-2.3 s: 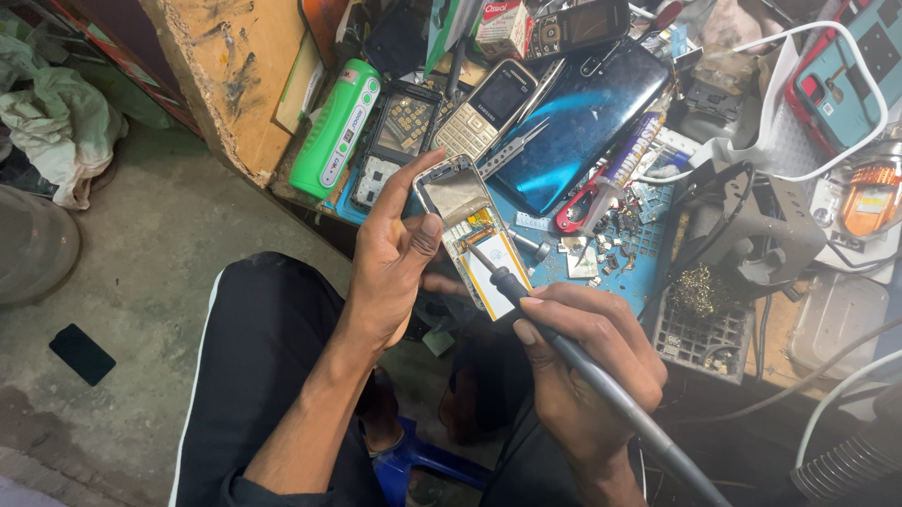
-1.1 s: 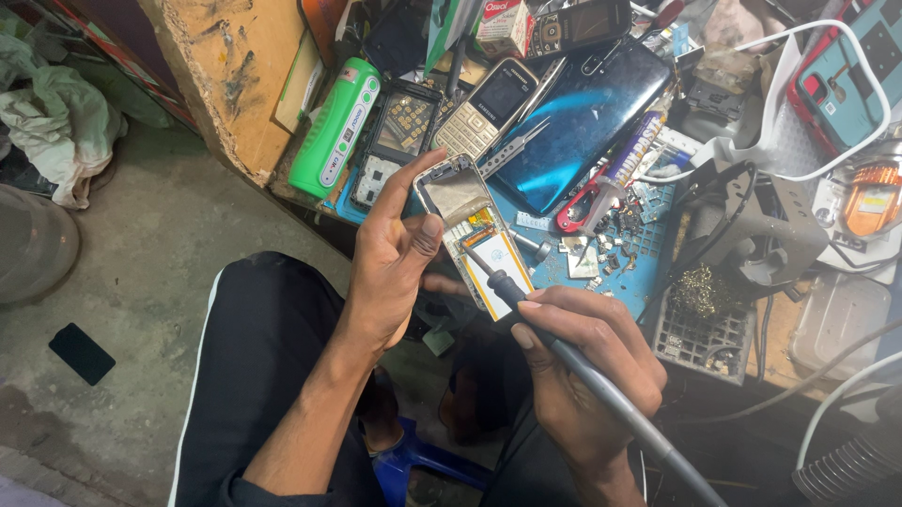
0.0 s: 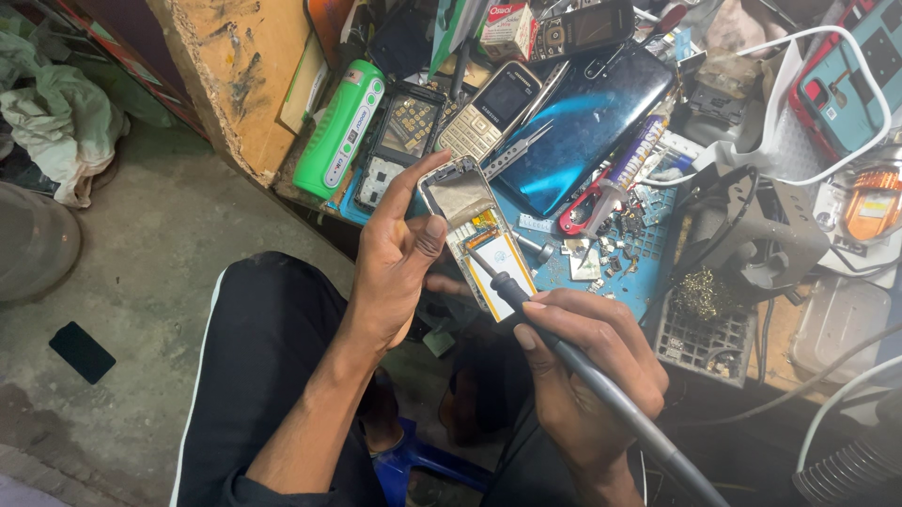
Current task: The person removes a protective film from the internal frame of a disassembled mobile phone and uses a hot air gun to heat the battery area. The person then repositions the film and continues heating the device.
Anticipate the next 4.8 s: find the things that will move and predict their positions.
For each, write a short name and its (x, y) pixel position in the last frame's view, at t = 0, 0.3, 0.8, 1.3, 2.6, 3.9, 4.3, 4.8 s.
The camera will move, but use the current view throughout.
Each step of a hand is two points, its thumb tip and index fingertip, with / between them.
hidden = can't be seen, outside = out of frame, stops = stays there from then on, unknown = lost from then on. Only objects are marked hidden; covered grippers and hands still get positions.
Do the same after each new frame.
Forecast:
grey soldering iron: (584, 366) (586, 364) (591, 362) (605, 358) (615, 352) stops
right hand: (516, 323)/(536, 307) (519, 319)/(540, 302) (525, 321)/(537, 306) (539, 322)/(549, 304) (552, 311)/(558, 295) (558, 308)/(567, 290) (558, 309)/(565, 290) (554, 309)/(560, 293)

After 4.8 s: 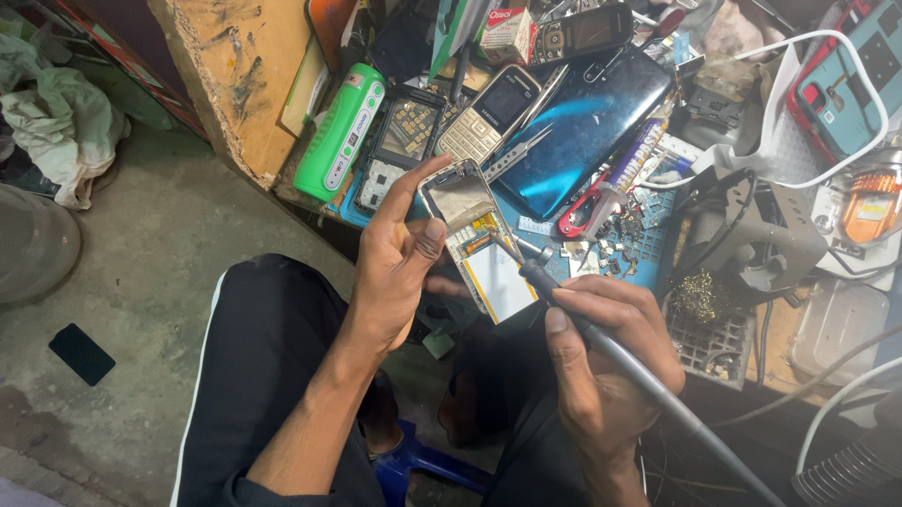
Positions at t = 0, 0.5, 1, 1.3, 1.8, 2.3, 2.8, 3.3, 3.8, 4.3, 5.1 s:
grey soldering iron: (617, 353) (620, 351) (618, 350) (626, 349) (618, 351) (618, 351) (614, 350) (622, 351) (636, 347) (631, 349) (620, 353)
right hand: (555, 310)/(561, 294) (556, 307)/(565, 292) (555, 308)/(565, 292) (564, 305)/(573, 290) (556, 310)/(565, 294) (557, 306)/(567, 290) (556, 306)/(566, 290) (562, 305)/(571, 289) (578, 302)/(588, 286) (565, 312)/(573, 294) (547, 314)/(554, 297)

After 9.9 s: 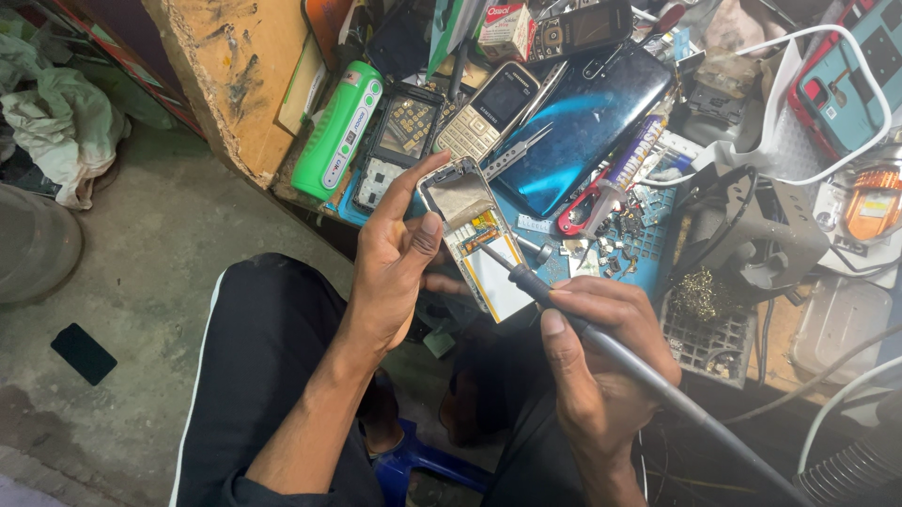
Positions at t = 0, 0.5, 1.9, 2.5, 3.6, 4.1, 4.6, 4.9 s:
grey soldering iron: (620, 353) (617, 351) (647, 334) (629, 333) (630, 339) stops
right hand: (550, 314)/(557, 296) (548, 312)/(555, 294) (572, 295)/(579, 285) (553, 292)/(564, 282) (551, 296)/(562, 286) stops

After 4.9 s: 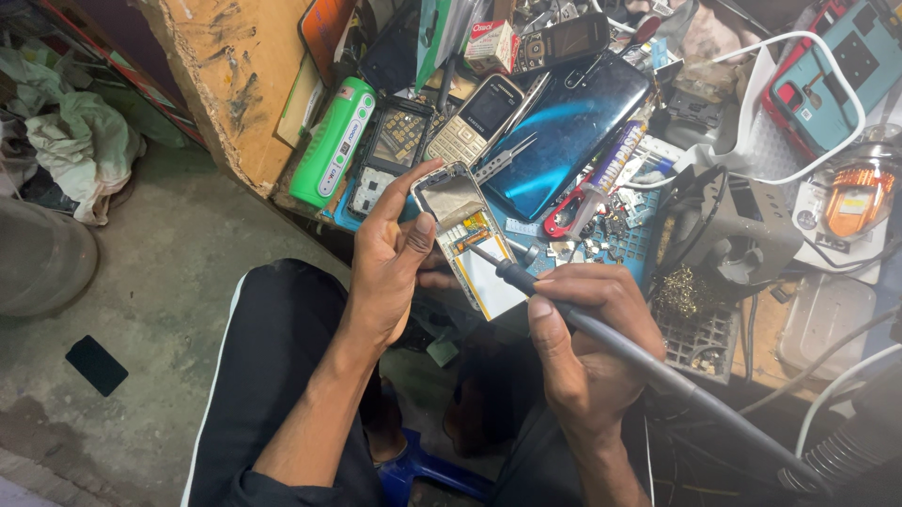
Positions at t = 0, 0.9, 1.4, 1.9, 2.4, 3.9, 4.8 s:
grey soldering iron: (612, 338) (606, 338) (604, 339) (605, 339) (615, 329) (629, 302) (623, 314)
right hand: (536, 300)/(546, 291) (530, 301)/(540, 291) (529, 303)/(537, 292) (528, 300)/(538, 290) (544, 289)/(549, 285) (614, 279)/(587, 283) (556, 284)/(561, 271)

